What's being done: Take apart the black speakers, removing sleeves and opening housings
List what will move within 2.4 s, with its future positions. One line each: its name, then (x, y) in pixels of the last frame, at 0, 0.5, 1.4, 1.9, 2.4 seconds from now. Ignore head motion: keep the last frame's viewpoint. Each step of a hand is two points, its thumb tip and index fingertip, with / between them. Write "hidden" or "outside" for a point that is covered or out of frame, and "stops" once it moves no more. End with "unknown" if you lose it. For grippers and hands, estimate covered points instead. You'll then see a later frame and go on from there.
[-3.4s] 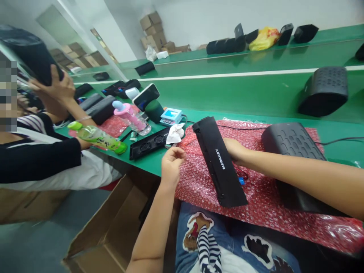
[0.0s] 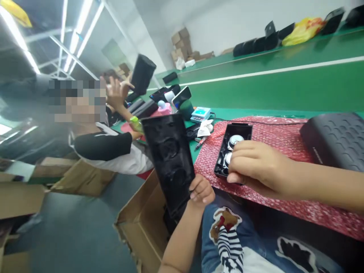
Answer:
open black speaker housing with drivers: (233, 148) (233, 148) (222, 156) (230, 175) (230, 175)
black curved speaker cover: (169, 163) (220, 189) (243, 149) (236, 148) (233, 149)
right hand: (227, 175)/(243, 182) (262, 239)/(220, 214) (253, 155)/(221, 154) (253, 153)/(217, 153) (249, 151)/(214, 155)

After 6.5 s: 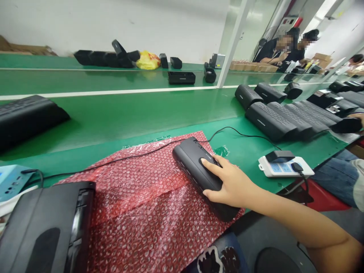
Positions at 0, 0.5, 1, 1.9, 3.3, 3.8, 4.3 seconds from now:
black curved speaker cover: hidden hidden (42, 257) (72, 258) (92, 256) stops
black speaker with textured sleeve: (206, 176) (204, 177) (205, 178) (209, 173) (181, 77) hidden (173, 73)
right hand: (204, 193)/(201, 161) (205, 191)/(209, 169) (205, 189)/(209, 177) (210, 180)/(205, 153) (197, 72)/(206, 31) unknown

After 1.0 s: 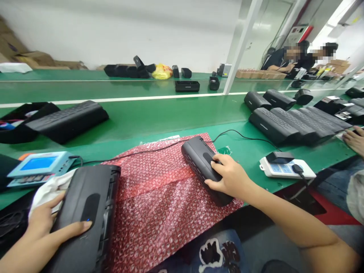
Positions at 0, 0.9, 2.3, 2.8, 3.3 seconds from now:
black curved speaker cover: (85, 216) (110, 213) (145, 177) stops
black speaker with textured sleeve: (207, 169) (211, 167) (191, 91) (198, 67) (186, 89)
left hand: (88, 205)/(67, 189) (161, 206)/(156, 182) (198, 113)/(161, 35) (210, 110)/(182, 16) (193, 111)/(157, 38)
right hand: (207, 178)/(211, 169) (212, 171)/(208, 150) (200, 88)/(207, 61) (218, 78)/(222, 50) (193, 99)/(208, 57)

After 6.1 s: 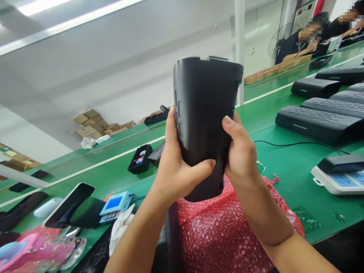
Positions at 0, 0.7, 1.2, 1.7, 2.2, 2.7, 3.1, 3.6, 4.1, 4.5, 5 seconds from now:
black speaker with textured sleeve: (205, 127) (204, 127) (204, 129) (204, 129) (204, 129) (203, 129) (203, 129) (203, 128) (203, 129) (203, 130) (199, 134)
left hand: (215, 160)/(180, 104) (219, 161)/(179, 103) (216, 160)/(184, 106) (218, 161)/(183, 106) (217, 160)/(184, 106) (218, 161)/(184, 104) (216, 160)/(179, 106) (214, 161)/(182, 106) (215, 161)/(182, 108) (213, 160)/(181, 108) (207, 157)/(178, 109)
right hand: (222, 117)/(213, 99) (222, 115)/(213, 101) (222, 116)/(215, 101) (221, 116)/(216, 101) (220, 116)/(215, 104) (221, 116)/(215, 102) (220, 115)/(214, 101) (220, 116)/(214, 102) (220, 115)/(214, 101) (220, 115)/(214, 102) (214, 117)/(210, 107)

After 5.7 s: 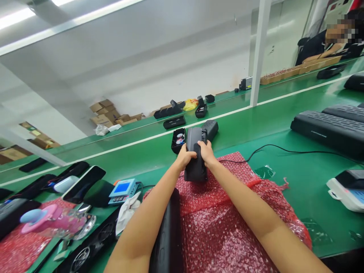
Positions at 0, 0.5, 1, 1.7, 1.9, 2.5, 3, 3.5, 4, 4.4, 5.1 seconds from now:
black speaker with textured sleeve: (196, 154) (197, 153) (197, 153) (219, 173) (222, 183) (219, 180) (221, 181) (222, 185) (221, 186) (221, 187) (223, 185)
left hand: (196, 156)/(193, 144) (198, 156)/(194, 144) (195, 151)/(191, 143) (229, 182)/(226, 153) (232, 194)/(238, 166) (229, 177)/(221, 171) (228, 171)/(216, 171) (231, 177)/(219, 169) (232, 178)/(221, 168) (233, 178)/(220, 168) (241, 196)/(225, 170)

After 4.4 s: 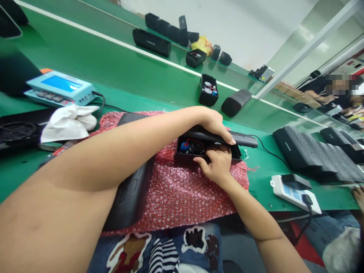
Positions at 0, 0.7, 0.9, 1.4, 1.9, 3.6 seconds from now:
black speaker with textured sleeve: (210, 148) (215, 146) (212, 146) (214, 147) (214, 145) (208, 139)
left hand: (236, 144)/(215, 132) (227, 162)/(220, 135) (226, 163)/(220, 136) (221, 159)/(214, 134) (219, 159)/(213, 135) (206, 144)/(214, 124)
right hand: (194, 155)/(206, 159) (237, 149)/(240, 142) (244, 141)/(241, 138) (249, 135)/(236, 132) (240, 136)/(232, 132) (230, 121)/(227, 123)

